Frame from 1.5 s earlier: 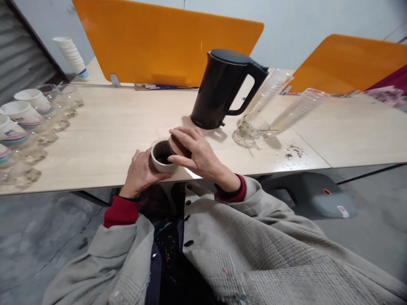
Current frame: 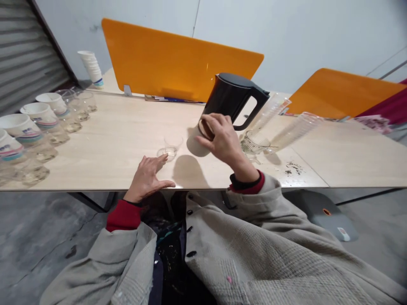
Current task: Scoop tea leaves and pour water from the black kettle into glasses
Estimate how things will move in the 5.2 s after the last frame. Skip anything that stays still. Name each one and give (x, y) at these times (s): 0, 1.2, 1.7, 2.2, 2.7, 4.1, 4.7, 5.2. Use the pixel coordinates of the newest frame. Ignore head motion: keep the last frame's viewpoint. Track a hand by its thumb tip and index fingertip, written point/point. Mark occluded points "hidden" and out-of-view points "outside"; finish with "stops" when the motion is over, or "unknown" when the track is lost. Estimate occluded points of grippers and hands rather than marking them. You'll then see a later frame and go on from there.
beige ceramic tea canister: (200, 141) (174, 121) stops
round wooden lid: (206, 130) (175, 111) stops
black electric kettle: (228, 100) (228, 100) (228, 100) (228, 100) hidden (231, 136) (224, 136) (221, 136)
left hand: (175, 184)/(168, 156) (173, 176)/(165, 154) (174, 176)/(165, 151) (173, 176)/(167, 153) (172, 174)/(165, 155) (219, 165)/(214, 148) (218, 164)/(214, 149) (217, 162)/(214, 149)
right hand: (194, 137)/(197, 117) (175, 109)/(179, 100) (186, 129)/(174, 136) (191, 124)/(180, 128) unknown

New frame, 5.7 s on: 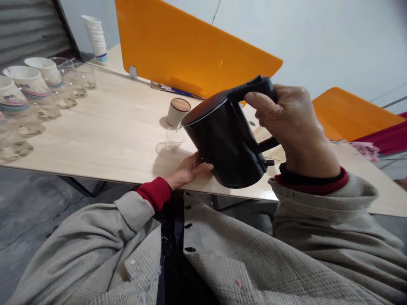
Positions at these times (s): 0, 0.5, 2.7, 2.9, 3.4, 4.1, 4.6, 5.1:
black electric kettle: (226, 140) (236, 138) (233, 107) stops
left hand: (217, 166)/(216, 152) (218, 166)/(216, 144) (173, 152)/(168, 133) (174, 154)/(169, 135) (161, 146)/(157, 132) (163, 148)/(159, 137) stops
right hand: (241, 95)/(258, 114) (290, 104)/(295, 126) (190, 140)/(182, 131) (190, 142)/(181, 134) (186, 152)/(190, 140) (181, 156)/(187, 143) stops

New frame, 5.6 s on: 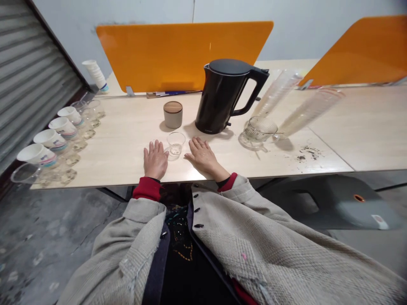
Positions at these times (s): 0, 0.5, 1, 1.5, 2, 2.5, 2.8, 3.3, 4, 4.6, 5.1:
gold metal spoon: (272, 133) (272, 133) (272, 133) (272, 133) (272, 133) (272, 133) (272, 133) (275, 131) (229, 121) (180, 138) (178, 140)

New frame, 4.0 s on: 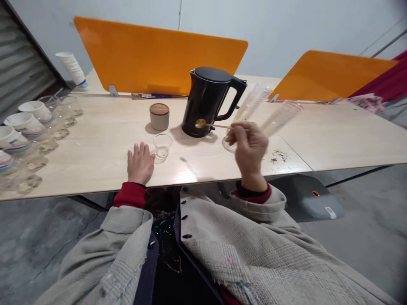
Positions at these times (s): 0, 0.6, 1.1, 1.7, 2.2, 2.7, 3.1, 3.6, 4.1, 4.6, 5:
gold metal spoon: (215, 125) (167, 140) (165, 142) (210, 121) (250, 132) (251, 138) stops
left hand: (152, 154)/(147, 145) (153, 155)/(148, 146) (153, 155)/(149, 145) (153, 154)/(151, 147) (153, 153)/(150, 146) (153, 154)/(150, 146) (153, 154)/(150, 145) (151, 156)/(155, 150) (151, 156)/(154, 148) (150, 156)/(151, 148) (150, 155)/(149, 148)
right hand: (236, 124)/(231, 128) (168, 136)/(167, 141) (167, 135)/(166, 141) (229, 117)/(225, 120) (260, 126)/(255, 130) (252, 132)/(261, 126) (166, 152)/(169, 138) (164, 155)/(163, 150) (163, 160)/(162, 146) (163, 159)/(164, 139) (174, 156)/(176, 144)

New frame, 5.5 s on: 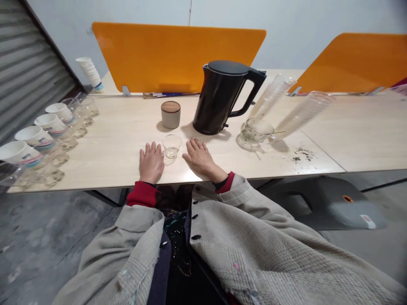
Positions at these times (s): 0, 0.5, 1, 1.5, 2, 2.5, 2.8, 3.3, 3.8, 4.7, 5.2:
left hand: (161, 154)/(161, 146) (161, 154)/(160, 146) (161, 153)/(160, 146) (161, 153)/(161, 146) (161, 153)/(160, 146) (161, 152)/(160, 146) (161, 153)/(160, 146) (161, 153)/(160, 146) (161, 153)/(160, 146) (161, 154)/(160, 146) (131, 163)/(129, 155)
right hand: (184, 155)/(187, 143) (184, 155)/(187, 143) (184, 155)/(187, 143) (184, 155)/(187, 143) (184, 154)/(187, 143) (184, 154)/(187, 142) (184, 154)/(187, 143) (184, 154)/(187, 142) (184, 154)/(187, 143) (179, 155)/(183, 140) (165, 153)/(168, 140)

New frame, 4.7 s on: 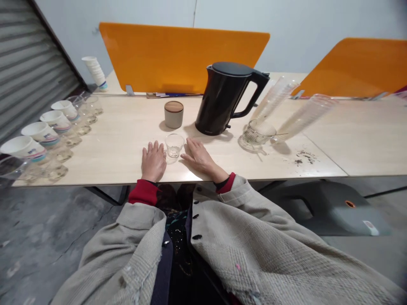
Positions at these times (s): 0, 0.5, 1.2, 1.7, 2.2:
clear plastic cup: (174, 147) (171, 148) (120, 116) (114, 114) hidden
left hand: (164, 152)/(163, 145) (134, 160)/(132, 152) (137, 163)/(133, 156) stops
right hand: (181, 155)/(185, 140) (168, 152)/(171, 139) (119, 119)/(124, 111) (110, 115)/(115, 107) unknown

